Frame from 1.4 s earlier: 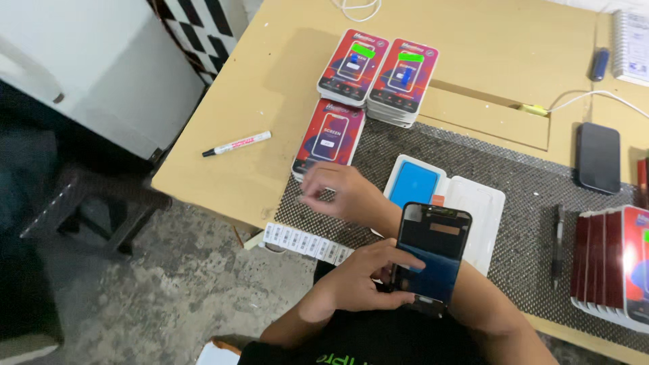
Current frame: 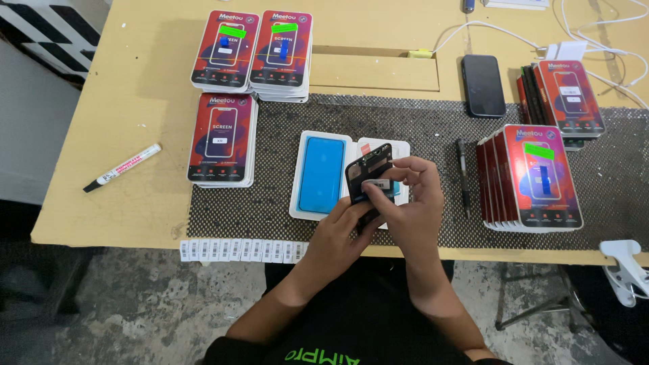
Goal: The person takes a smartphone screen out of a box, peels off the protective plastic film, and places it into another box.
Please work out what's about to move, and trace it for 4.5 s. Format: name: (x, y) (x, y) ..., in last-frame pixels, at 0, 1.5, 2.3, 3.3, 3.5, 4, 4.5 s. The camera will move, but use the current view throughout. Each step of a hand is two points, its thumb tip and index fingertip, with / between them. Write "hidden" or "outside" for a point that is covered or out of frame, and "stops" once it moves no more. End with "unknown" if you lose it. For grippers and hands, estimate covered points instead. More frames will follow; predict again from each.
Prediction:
black smartphone screen with orange tab: (370, 182) (373, 208) (377, 209) (373, 185) (377, 185) (387, 187) (380, 179)
left hand: (376, 222)/(375, 208) (368, 248)/(366, 230) (368, 251)/(357, 186) (379, 230)/(369, 184) (383, 242)/(378, 198) (369, 227)/(369, 200) (364, 209)/(362, 178)
right hand: (362, 185)/(398, 163) (409, 201)/(404, 163) (394, 193)/(381, 188) (364, 218)/(367, 182) (383, 206)/(375, 186) (399, 204)/(391, 182) (394, 217)/(407, 183)

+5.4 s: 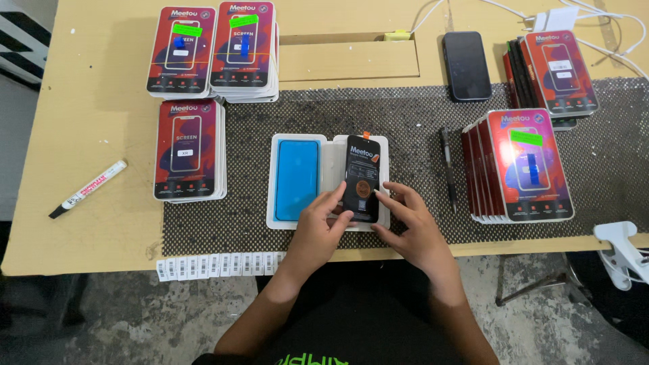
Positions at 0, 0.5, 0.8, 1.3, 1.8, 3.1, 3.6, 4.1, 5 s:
red Meetoo screen box with white interior: (329, 181) (329, 181) (329, 181) (329, 181) (329, 181) (349, 181) (359, 177) (359, 180) (423, 171)
left hand: (351, 211)/(346, 180) (350, 214)/(349, 192) (350, 224)/(354, 198) (348, 220)/(356, 207) (360, 253)/(365, 211) (353, 255)/(321, 190) (366, 279)/(371, 220) (347, 242)/(350, 206) (402, 248)/(410, 214)
right hand: (373, 227)/(375, 192) (373, 229)/(375, 195) (375, 227)/(377, 193) (374, 225)/(377, 190) (373, 227)/(375, 193) (392, 195)/(387, 167) (377, 200)/(375, 174) (380, 199)/(383, 171) (427, 235)/(451, 190)

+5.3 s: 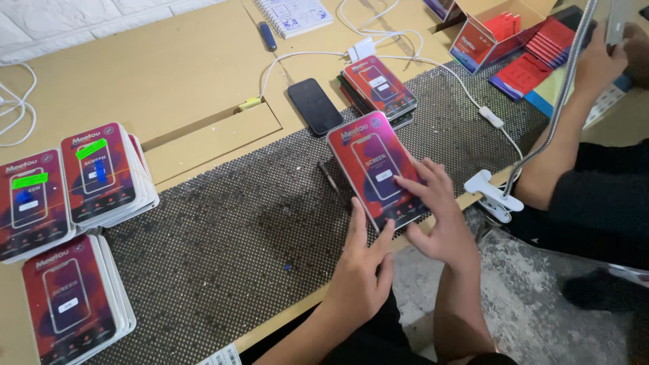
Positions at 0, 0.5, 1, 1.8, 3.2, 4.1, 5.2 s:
red Meetoo screen box with white interior: (379, 172) (396, 158) (392, 171) stops
red Meetoo screen box with white interior: (67, 299) (67, 299) (67, 299) (106, 241) (240, 253) (259, 250) (259, 250)
left hand: (390, 255)/(391, 223) (403, 241)/(400, 203) (380, 269)/(380, 230) (174, 278)/(151, 261) (282, 287)/(243, 264) (302, 284)/(282, 248) (303, 283)/(282, 249)
right hand: (410, 218)/(398, 180) (427, 204)/(410, 166) (414, 210)/(410, 182) (276, 312)/(257, 289) (277, 278)/(275, 227) (288, 256)/(277, 225) (286, 240)/(282, 219)

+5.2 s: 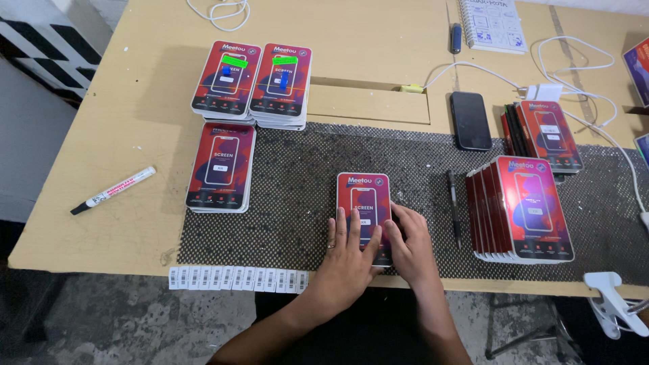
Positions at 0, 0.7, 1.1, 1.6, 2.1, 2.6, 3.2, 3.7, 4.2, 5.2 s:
red Meetoo screen box with white interior: (363, 218) (360, 220) (360, 219) (359, 215) (331, 213) (340, 214) (363, 217) (353, 217) stops
translucent blue plastic screen cover: hidden hidden hidden hidden (360, 214) (370, 217) (350, 215) (333, 214) (319, 209) (319, 209)
left hand: (382, 267)/(380, 227) (379, 271)/(377, 229) (377, 270)/(376, 227) (376, 270)/(367, 221) (298, 250)/(288, 207) (304, 253)/(290, 217) (319, 260)/(317, 222) (321, 261)/(321, 247) (303, 252)/(297, 251) (367, 263)/(374, 233)
right hand: (389, 222)/(389, 203) (395, 228)/(388, 207) (388, 234)/(387, 209) (393, 235)/(392, 199) (374, 242)/(379, 210) (373, 268)/(373, 230) (359, 256)/(351, 245) (340, 261)/(331, 239) (386, 239)/(395, 205) (390, 185)/(379, 183)

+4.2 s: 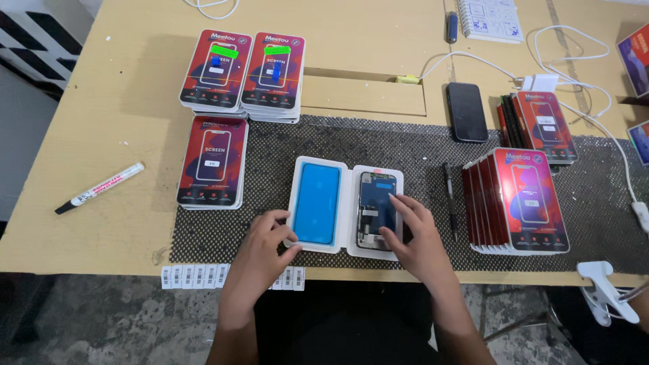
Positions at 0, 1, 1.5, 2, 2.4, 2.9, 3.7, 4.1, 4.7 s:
black smartphone screen with orange tab: (376, 211) (376, 211) (376, 211) (376, 211) (384, 213) (401, 201) (410, 195) (431, 187) (420, 180)
left hand: (299, 247)/(293, 246) (364, 256)/(370, 225) (365, 254)/(370, 224) (364, 252)/(370, 224) (373, 257)/(371, 219) (379, 261)/(365, 211) (355, 210)/(338, 177) (359, 208)/(342, 173) (361, 211)/(344, 177)
right hand: (383, 231)/(391, 197) (386, 177)/(375, 175) (381, 176)/(377, 175) (374, 173)/(374, 173) (376, 174)/(376, 173) (395, 155)/(397, 150) (391, 220)/(396, 197) (382, 224)/(376, 195) (381, 211)/(373, 196)

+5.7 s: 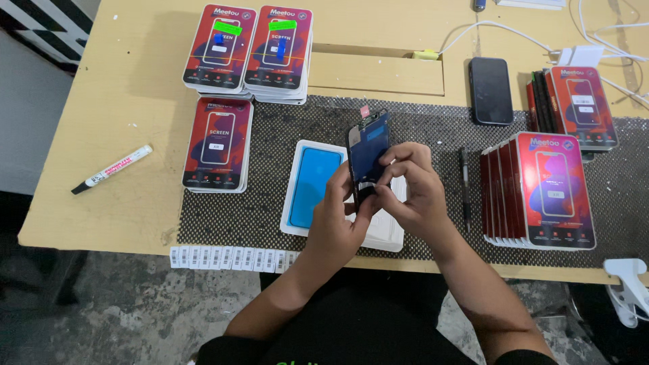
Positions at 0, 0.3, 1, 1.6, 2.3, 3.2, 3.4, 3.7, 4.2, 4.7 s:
black smartphone screen with orange tab: (368, 160) (368, 161) (360, 158) (374, 169) (377, 171) stops
left hand: (372, 199)/(351, 158) (374, 201)/(348, 154) (365, 199)/(341, 152) (362, 198)/(336, 149) (343, 197)/(316, 150) (341, 195)/(324, 155) (345, 197)/(327, 156) (337, 196)/(326, 156) (349, 207)/(322, 156) (358, 206)/(323, 156)
right hand: (374, 185)/(380, 183) (372, 188)/(377, 188) (369, 197)/(371, 194) (375, 185)/(372, 168) (380, 183)/(376, 168) (367, 190)/(378, 150) (362, 194)/(383, 152) (369, 189)/(384, 151) (376, 193)/(383, 158) (371, 198)/(386, 150)

